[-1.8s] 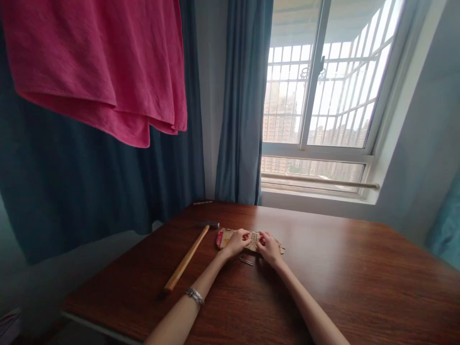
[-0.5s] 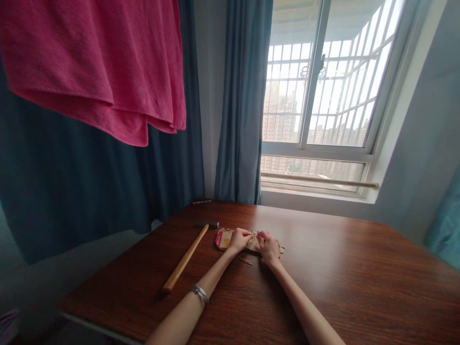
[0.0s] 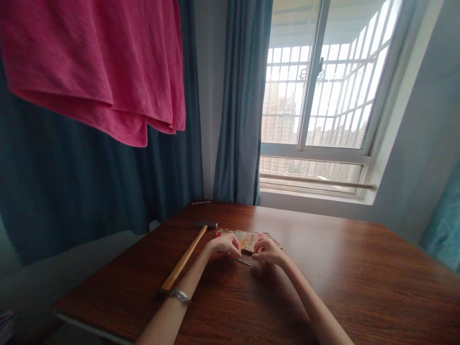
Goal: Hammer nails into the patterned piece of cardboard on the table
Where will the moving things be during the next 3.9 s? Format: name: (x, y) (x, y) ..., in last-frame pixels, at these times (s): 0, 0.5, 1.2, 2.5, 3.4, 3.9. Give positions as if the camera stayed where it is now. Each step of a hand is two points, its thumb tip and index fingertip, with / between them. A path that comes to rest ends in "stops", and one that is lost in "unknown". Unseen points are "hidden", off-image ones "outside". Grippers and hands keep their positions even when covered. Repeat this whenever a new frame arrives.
bunch of metal nails: (246, 252) (246, 258) (248, 261) (248, 261) (236, 256) (230, 260)
left hand: (242, 256)/(240, 256) (240, 265)/(236, 262) (250, 240)/(252, 234) (252, 238)/(250, 239) (219, 265)/(216, 267) (223, 253)/(223, 254)

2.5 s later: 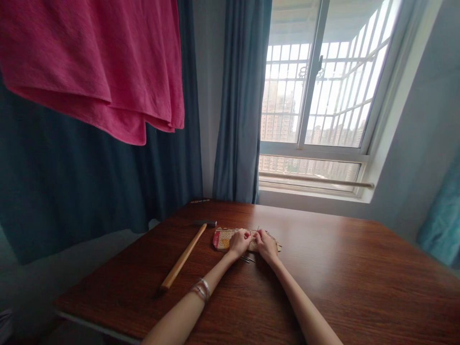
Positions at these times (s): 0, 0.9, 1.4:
bunch of metal nails: (249, 259) (235, 253) (229, 257)
left hand: (250, 235)/(249, 237) (218, 262)/(216, 264) (222, 251)/(222, 252)
right hand: (255, 237)/(257, 233) (239, 259)/(239, 254) (241, 251)/(233, 249)

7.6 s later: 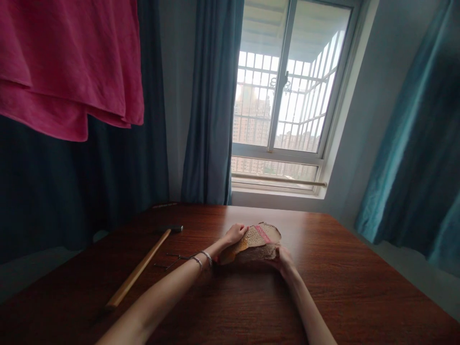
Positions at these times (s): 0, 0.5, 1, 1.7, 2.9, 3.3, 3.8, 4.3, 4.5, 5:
patterned cardboard piece: (251, 241) (263, 251) (258, 256) (256, 256) (254, 257) (255, 259) stops
left hand: (250, 228)/(245, 236) (263, 239)/(258, 245) (265, 252)/(263, 245) (248, 271)/(259, 239) (244, 248)/(241, 246) (244, 248)/(241, 247) (217, 257)/(220, 257) (200, 251)/(199, 252) (197, 251)/(197, 253) (196, 254)/(197, 257)
right hand: (273, 243)/(269, 242) (281, 247)/(272, 246) (279, 254)/(269, 250) (278, 250)/(276, 249) (269, 261)/(269, 253) (268, 262)/(269, 254) (286, 257)/(282, 254) (290, 268)/(285, 266) (287, 271)/(282, 272) (286, 277)/(279, 276)

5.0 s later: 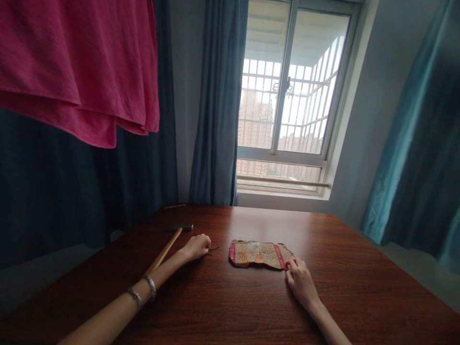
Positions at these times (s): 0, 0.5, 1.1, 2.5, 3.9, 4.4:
metal nail: hidden (218, 237) (258, 239) (250, 242) (256, 244) (256, 243)
left hand: (207, 249)/(208, 252) (215, 239)/(217, 240) (258, 241)/(258, 241) (250, 242)/(250, 243) (255, 244)/(257, 245) (254, 244)/(257, 245)
right hand: (291, 271)/(285, 270) (291, 271)/(285, 268) (292, 271)/(285, 267) (292, 270)/(285, 265) (194, 260)/(193, 257) (136, 286)/(156, 266)

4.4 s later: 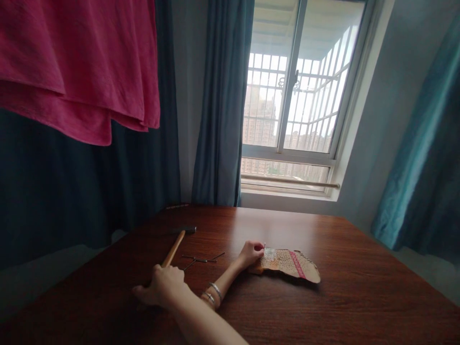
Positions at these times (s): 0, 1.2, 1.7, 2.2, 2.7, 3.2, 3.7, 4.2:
wooden-handled hammer: (167, 261) (267, 227) (283, 249) (287, 261) (288, 265) (289, 261) (286, 267) (285, 263)
right hand: (134, 299)/(156, 275) (265, 235)/(267, 238) (294, 268)/(291, 276) (302, 284)/(300, 270) (301, 287)/(298, 271) (302, 285)/(299, 270) (298, 289)/(296, 273) (296, 288)/(293, 269)

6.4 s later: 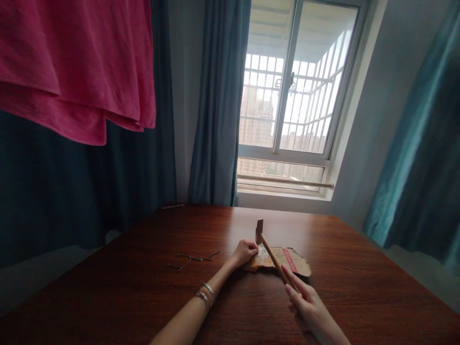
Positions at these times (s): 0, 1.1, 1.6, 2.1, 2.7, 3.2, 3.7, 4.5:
wooden-handled hammer: (276, 263) (276, 262) (276, 261) (276, 262) (302, 257) (321, 264) (319, 267) (319, 269)
left hand: (258, 251)/(259, 252) (257, 250)/(260, 252) (257, 250)/(260, 253) (257, 250)/(260, 252) (261, 258)/(257, 237) (260, 271)/(258, 238) (256, 267)/(255, 237) (256, 268)/(254, 234)
right hand: (286, 282)/(284, 267) (288, 279)/(285, 267) (288, 280)/(287, 267) (288, 281)/(285, 269) (308, 276)/(308, 269) (331, 287)/(331, 278) (331, 290)/(329, 283) (325, 290)/(325, 279)

